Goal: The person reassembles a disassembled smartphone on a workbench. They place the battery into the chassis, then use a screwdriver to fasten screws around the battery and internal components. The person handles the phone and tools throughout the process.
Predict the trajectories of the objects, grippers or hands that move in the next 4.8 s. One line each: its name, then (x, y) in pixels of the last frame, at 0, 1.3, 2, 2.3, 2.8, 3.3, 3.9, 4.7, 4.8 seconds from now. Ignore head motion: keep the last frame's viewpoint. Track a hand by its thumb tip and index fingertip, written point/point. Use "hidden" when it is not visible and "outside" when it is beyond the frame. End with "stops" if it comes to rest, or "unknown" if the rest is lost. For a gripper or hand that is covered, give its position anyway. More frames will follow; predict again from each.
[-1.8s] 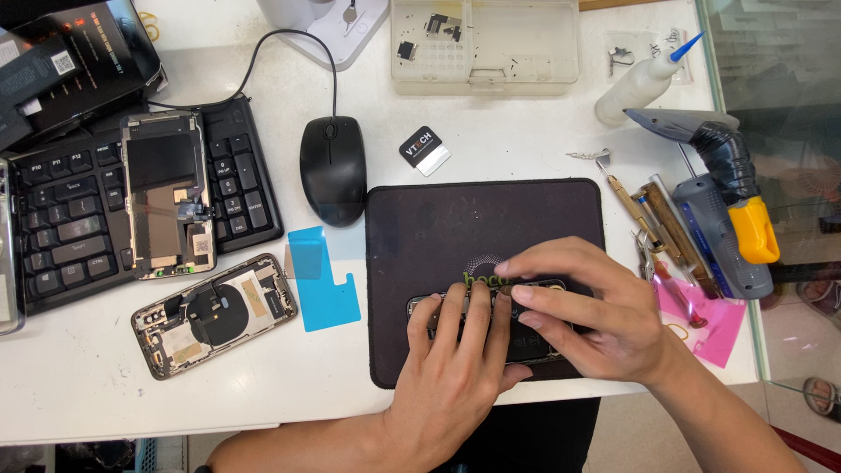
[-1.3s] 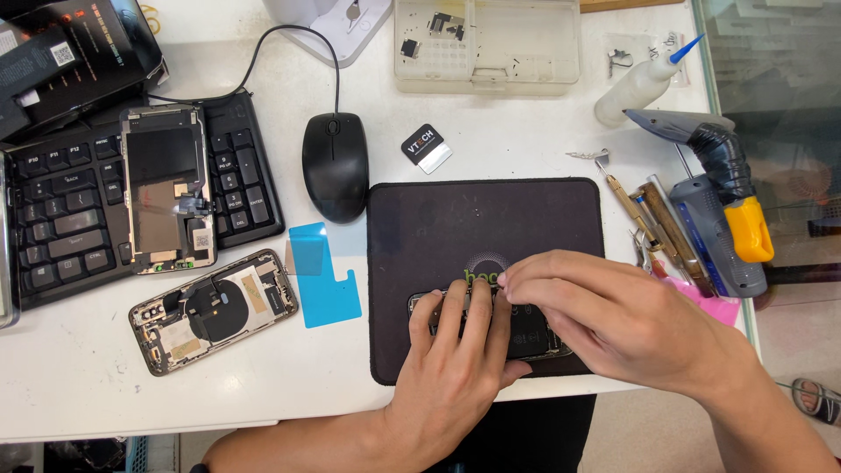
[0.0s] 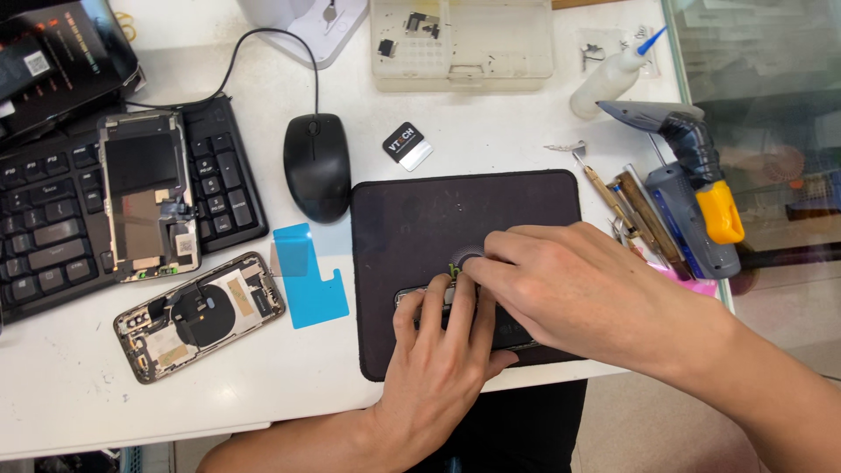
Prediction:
open smartphone chassis with black battery: (476, 319) (502, 331) (513, 340) (505, 339) (499, 347) (514, 338) (519, 334) (487, 337) (487, 348)
gold precision screwdriver with red cap: hidden (588, 247) (605, 253) (613, 256) stops
left hand: (505, 360)/(479, 293) (456, 384)/(444, 280) (379, 338)/(375, 270) (281, 361)/(256, 289) (296, 286)/(288, 223) (377, 64)/(386, 47) (379, 30)/(378, 35) (446, 368)/(462, 332) (464, 380)/(481, 342)
right hand: (493, 290)/(478, 269) (584, 284)/(581, 258) (612, 283)/(613, 261) (558, 321)/(565, 278) (512, 364)/(517, 269) (518, 361)/(531, 270) (520, 361)/(533, 274) (500, 373)/(511, 286) (518, 382)/(529, 299)

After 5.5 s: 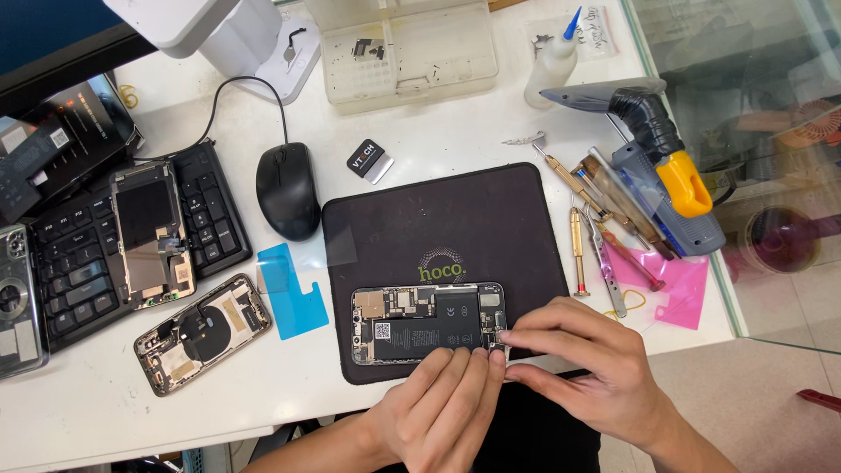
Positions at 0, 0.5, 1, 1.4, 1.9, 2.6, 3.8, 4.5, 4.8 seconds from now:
open smartphone chassis with black battery: (430, 323) (426, 314) (425, 309) (427, 308) (429, 308) (429, 306) (430, 313) (419, 324) (397, 323)
gold precision screwdriver with red cap: (577, 247) (577, 247) (577, 247) (577, 247) (577, 247) (577, 247) (577, 247) (570, 226) (576, 250)
small metal bracket plate: (499, 351) (491, 322) (489, 314) (490, 317) (492, 319) (491, 316) (496, 319) (490, 331) (471, 332)
left hand: (487, 378)/(494, 352) (476, 369)/(470, 338) (485, 363)/(485, 322) (484, 360)/(483, 319) (488, 360)/(485, 320) (486, 355)/(483, 317) (484, 374)/(484, 322) (474, 375)/(482, 327) (470, 371)/(472, 318)
right hand: (508, 378)/(509, 333) (504, 340)/(500, 305) (498, 335)/(495, 305) (502, 343)/(497, 316) (504, 341)/(500, 314) (505, 342)/(499, 316) (523, 338)/(516, 313) (606, 284)/(576, 254) (576, 253)/(573, 231)

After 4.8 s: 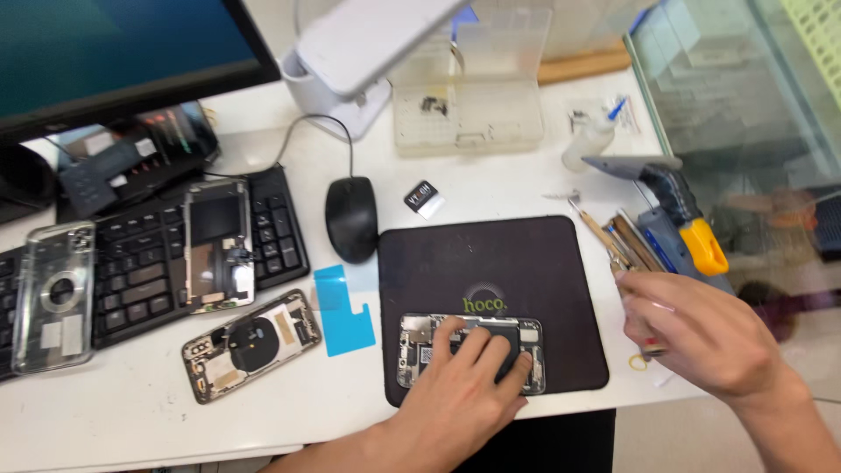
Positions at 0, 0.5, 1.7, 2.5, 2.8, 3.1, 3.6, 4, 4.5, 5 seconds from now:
gold precision screwdriver with red cap: (631, 302) (451, 71) (485, 121) (594, 315) (611, 320) (603, 321) (604, 320) (605, 326) (612, 329) (645, 294)
right hand: (629, 305)/(631, 286) (440, 73)/(456, 27) (469, 130)/(490, 110) (587, 343)/(542, 297) (603, 353)/(556, 295) (592, 353)/(544, 299) (596, 351)/(544, 294) (596, 359)/(542, 305) (602, 356)/(559, 305) (666, 317)/(640, 298)

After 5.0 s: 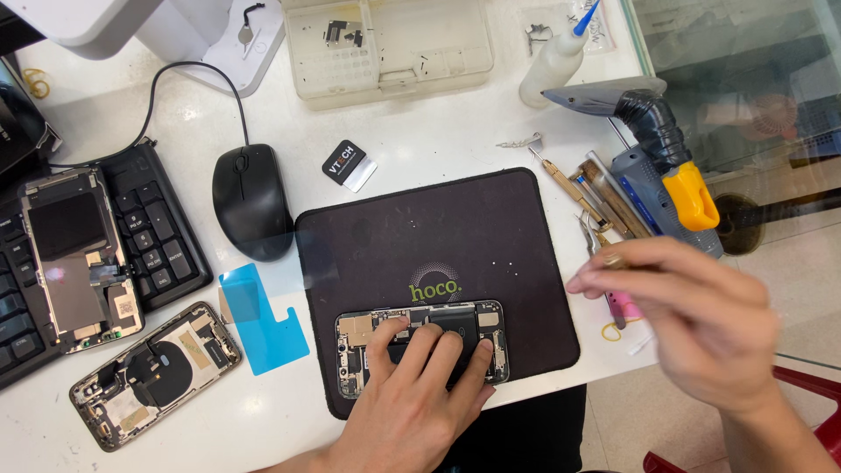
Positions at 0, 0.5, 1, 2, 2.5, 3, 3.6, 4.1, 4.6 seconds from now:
gold precision screwdriver with red cap: (612, 265) (656, 295) (598, 270) (593, 276) (589, 274) (587, 276) (589, 275) (590, 279) (591, 285)
right hand: (638, 284)/(607, 266) (626, 304)/(608, 282) (573, 279)/(642, 215) (570, 283)/(628, 222) (566, 284)/(622, 221) (566, 280)/(621, 220) (568, 280)/(623, 220) (567, 287)/(624, 222) (563, 293)/(627, 229)

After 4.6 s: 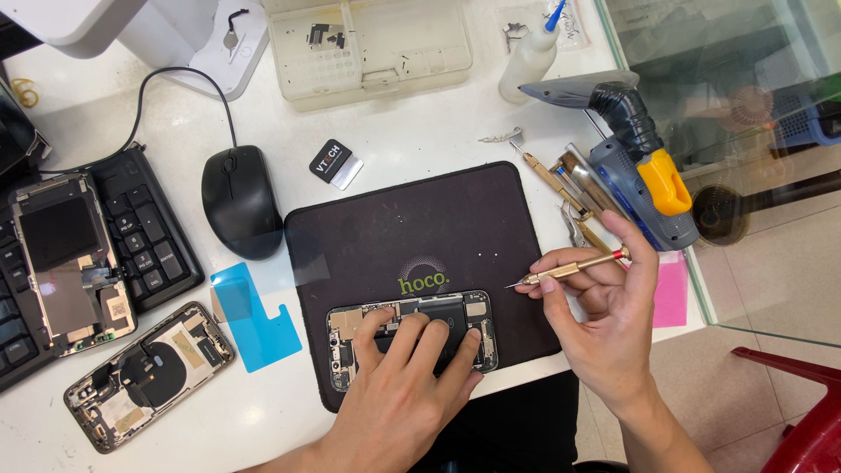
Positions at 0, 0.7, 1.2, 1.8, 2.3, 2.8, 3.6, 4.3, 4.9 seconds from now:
gold precision screwdriver with red cap: (573, 268) (587, 284) (531, 320) (509, 323) (503, 327) (503, 325) (504, 330) (565, 244) (559, 245)
right hand: (547, 278)/(604, 212) (566, 288)/(640, 226) (520, 334)/(556, 291) (507, 334)/(525, 306) (497, 340)/(511, 318) (495, 335)/(509, 320) (493, 339)/(516, 322) (547, 249)/(603, 190) (547, 250)/(598, 191)

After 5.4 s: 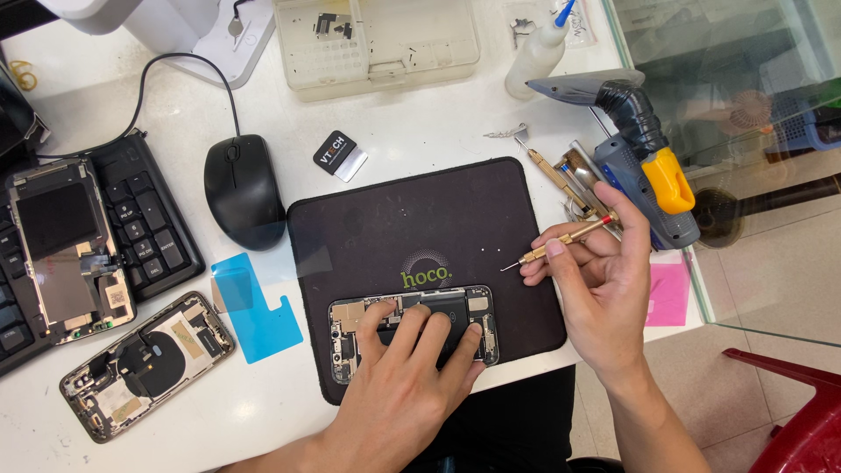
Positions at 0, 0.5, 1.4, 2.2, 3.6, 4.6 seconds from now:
gold precision screwdriver with red cap: (562, 240) (565, 239) (550, 337) (515, 336) (511, 344) (571, 234)
right hand: (555, 241)/(596, 184) (557, 240)/(598, 183) (531, 339)/(568, 310) (515, 342)/(530, 322) (504, 355)/(517, 347) (551, 241)/(606, 197)

